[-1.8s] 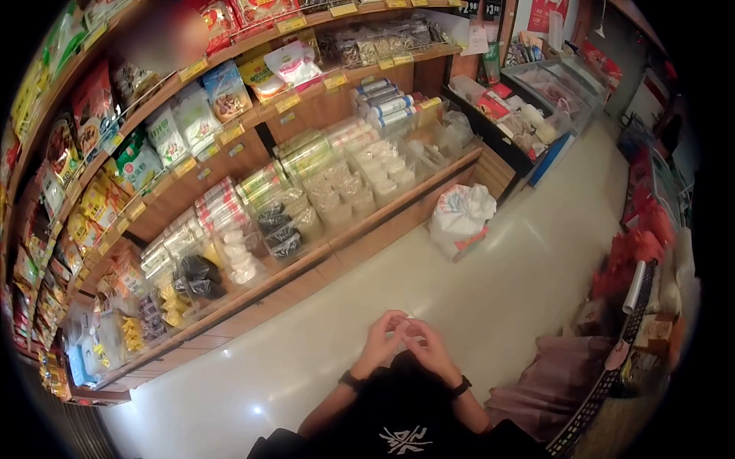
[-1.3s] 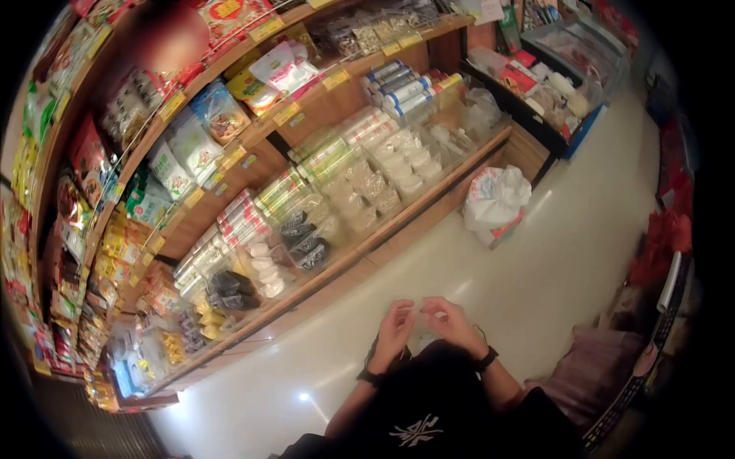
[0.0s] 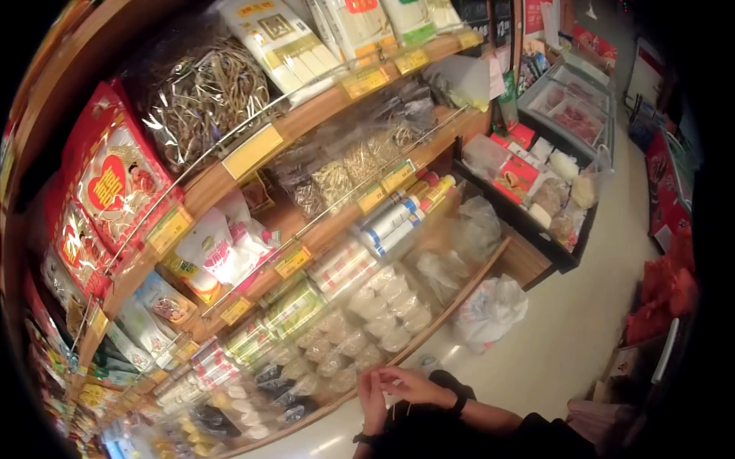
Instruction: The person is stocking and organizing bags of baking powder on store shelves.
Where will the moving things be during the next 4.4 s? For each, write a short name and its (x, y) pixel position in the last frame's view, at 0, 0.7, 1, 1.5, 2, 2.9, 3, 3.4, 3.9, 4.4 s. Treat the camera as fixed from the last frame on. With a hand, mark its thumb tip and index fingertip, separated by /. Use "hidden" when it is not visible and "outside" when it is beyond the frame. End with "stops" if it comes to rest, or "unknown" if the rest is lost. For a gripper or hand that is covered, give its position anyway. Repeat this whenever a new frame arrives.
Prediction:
yellow baking powder bag: hidden hidden hidden hidden hidden (339, 313) (340, 323) (337, 337) (375, 406) outside
left hand: (373, 371)/(380, 369) (312, 355)/(314, 344) (282, 327)/(282, 310) (250, 216)/(262, 216) (254, 223)/(256, 224) (327, 331)/(320, 323) (328, 343)/(321, 335) (346, 363)/(344, 356) (389, 432)/(381, 427) outside
right hand: (382, 385)/(374, 369) (314, 349)/(309, 336) (278, 291)/(274, 262) (240, 183)/(237, 172) (234, 179)/(237, 168) (345, 325)/(338, 313) (350, 342)/(340, 332) (354, 353)/(346, 347) (405, 418)/(399, 419) outside

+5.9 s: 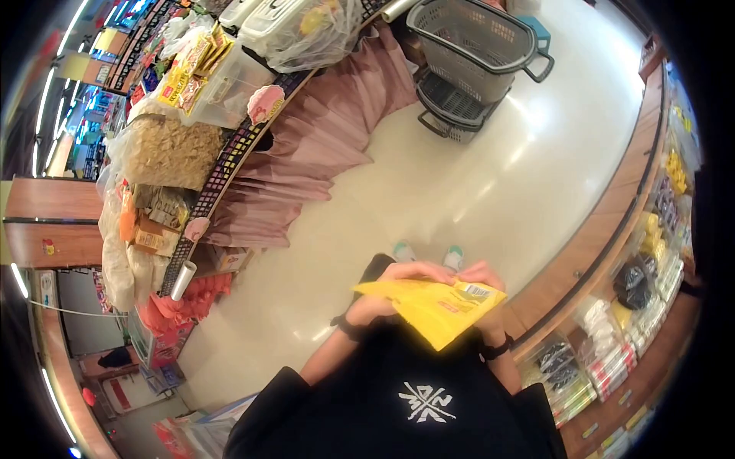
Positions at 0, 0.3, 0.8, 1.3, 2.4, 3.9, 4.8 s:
yellow baking powder bag: (434, 305) (405, 268) (300, 168) (261, 134) (242, 41) (178, 91) (178, 91)
left hand: (426, 301)/(443, 282) (395, 253)/(421, 242) (297, 174)/(303, 164) (254, 140)/(256, 133) (232, 61)/(235, 58) (195, 79)/(185, 66) (193, 78)/(185, 67)
right hand: (450, 295)/(461, 280) (430, 259)/(441, 250) (301, 184)/(307, 163) (271, 149)/(274, 130) (247, 48)/(248, 47) (187, 64)/(185, 59) (189, 63)/(188, 57)

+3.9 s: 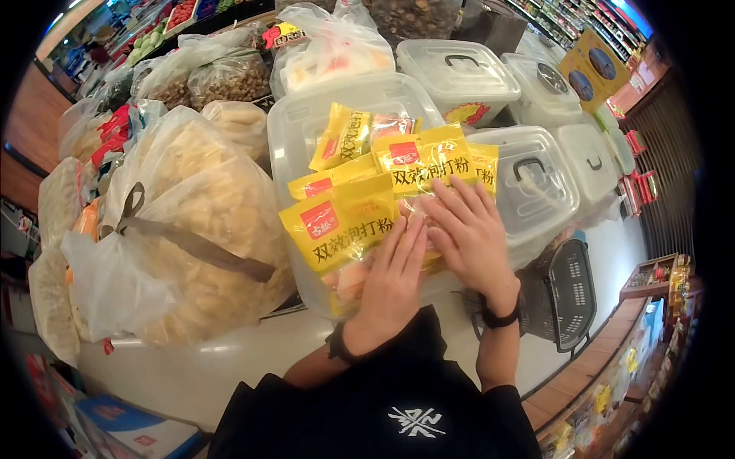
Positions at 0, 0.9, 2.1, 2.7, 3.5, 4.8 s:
yellow baking powder bag: (348, 242) (350, 243) (349, 240) (321, 259) (430, 173) hidden
left hand: (416, 274)/(426, 228) (413, 268)/(427, 233) (352, 278)/(294, 242) (332, 306)/(299, 280) (441, 260)/(439, 210) (510, 427)/(515, 427)
right hand: (434, 230)/(431, 201) (436, 228)/(438, 199) (457, 235)/(454, 218) (444, 287)/(470, 245) (452, 232)/(450, 207) (504, 456)/(510, 449)

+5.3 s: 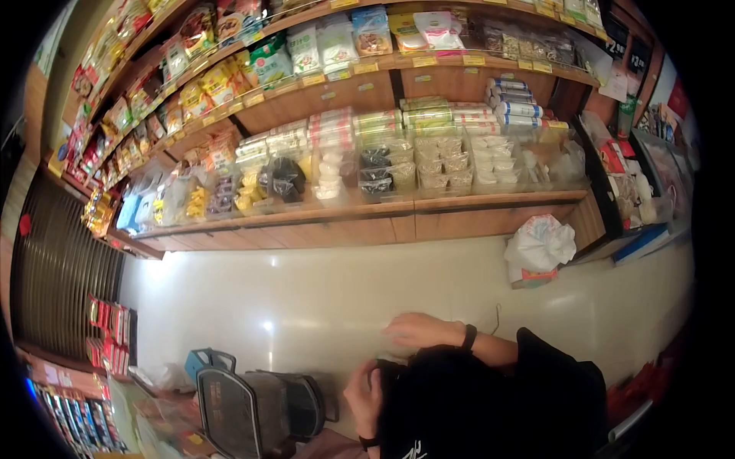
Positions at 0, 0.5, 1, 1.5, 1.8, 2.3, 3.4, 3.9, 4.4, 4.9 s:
yellow baking powder bag: hidden hidden hidden hidden hidden hidden hidden (511, 34) (496, 151) (487, 204)
left hand: (375, 370)/(370, 363) (341, 281)/(339, 274) (412, 214)/(414, 204) (448, 174)/(447, 169) (467, 157)/(467, 154) (470, 71)/(469, 67) (465, 22)/(463, 28) (484, 50)/(475, 47) (502, 181)/(494, 178) (491, 227)/(475, 216)
right hand: (395, 342)/(386, 334) (359, 265)/(355, 256) (420, 222)/(418, 213) (461, 164)/(455, 157) (473, 138)/(470, 138) (473, 24)/(467, 29) (456, 12)/(456, 13) (520, 36)/(514, 34) (512, 131)/(509, 134) (492, 219)/(479, 214)

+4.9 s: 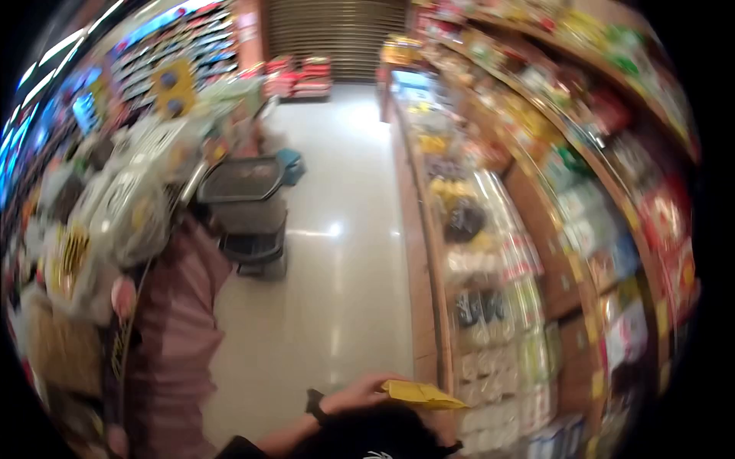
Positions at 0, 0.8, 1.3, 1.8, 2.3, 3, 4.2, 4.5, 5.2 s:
yellow baking powder bag: (423, 396) (356, 345) (342, 290) (279, 282) (174, 291) (131, 268) (55, 278) stops
left hand: (395, 396)/(409, 380) (335, 349)/(332, 336) (331, 299)/(324, 287) (268, 295)/(264, 287) (171, 309)/(170, 303) (135, 277)/(137, 275) (55, 287)/(46, 289) (56, 281)/(49, 283) (67, 280)/(58, 276)
right hand: (407, 403)/(414, 391) (363, 354)/(367, 345) (341, 300)/(340, 297) (282, 294)/(278, 284) (187, 309)/(185, 302) (142, 267)/(139, 258) (65, 235)/(61, 225) (69, 243)/(68, 228) (63, 243)/(66, 232)

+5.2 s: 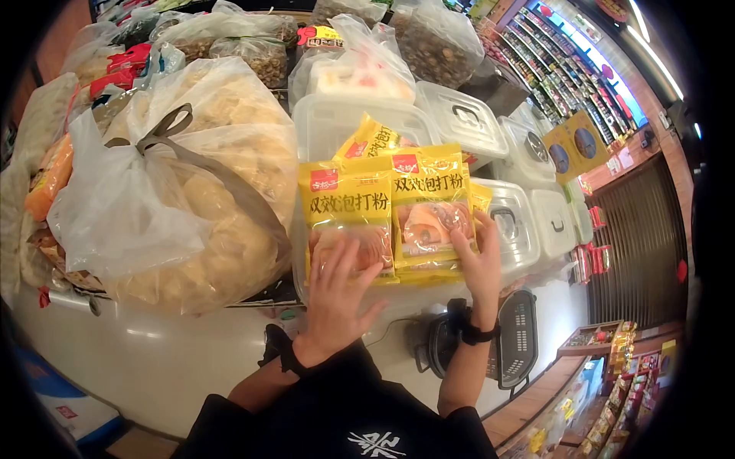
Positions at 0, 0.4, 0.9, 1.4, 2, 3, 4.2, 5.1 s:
yellow baking powder bag: (431, 204) (429, 204) (433, 209) (436, 221) hidden hidden hidden hidden
left hand: (381, 301)/(379, 263) (384, 304)/(384, 265) (384, 310)/(386, 272) (385, 314)/(389, 278) (426, 412)/(428, 403) (435, 431)/(435, 426) outside/(423, 453) outside
right hand: (454, 232)/(470, 215) (432, 245)/(464, 232) (442, 252)/(463, 245) (464, 280)/(482, 264) (458, 432)/(459, 428) outside outside unknown

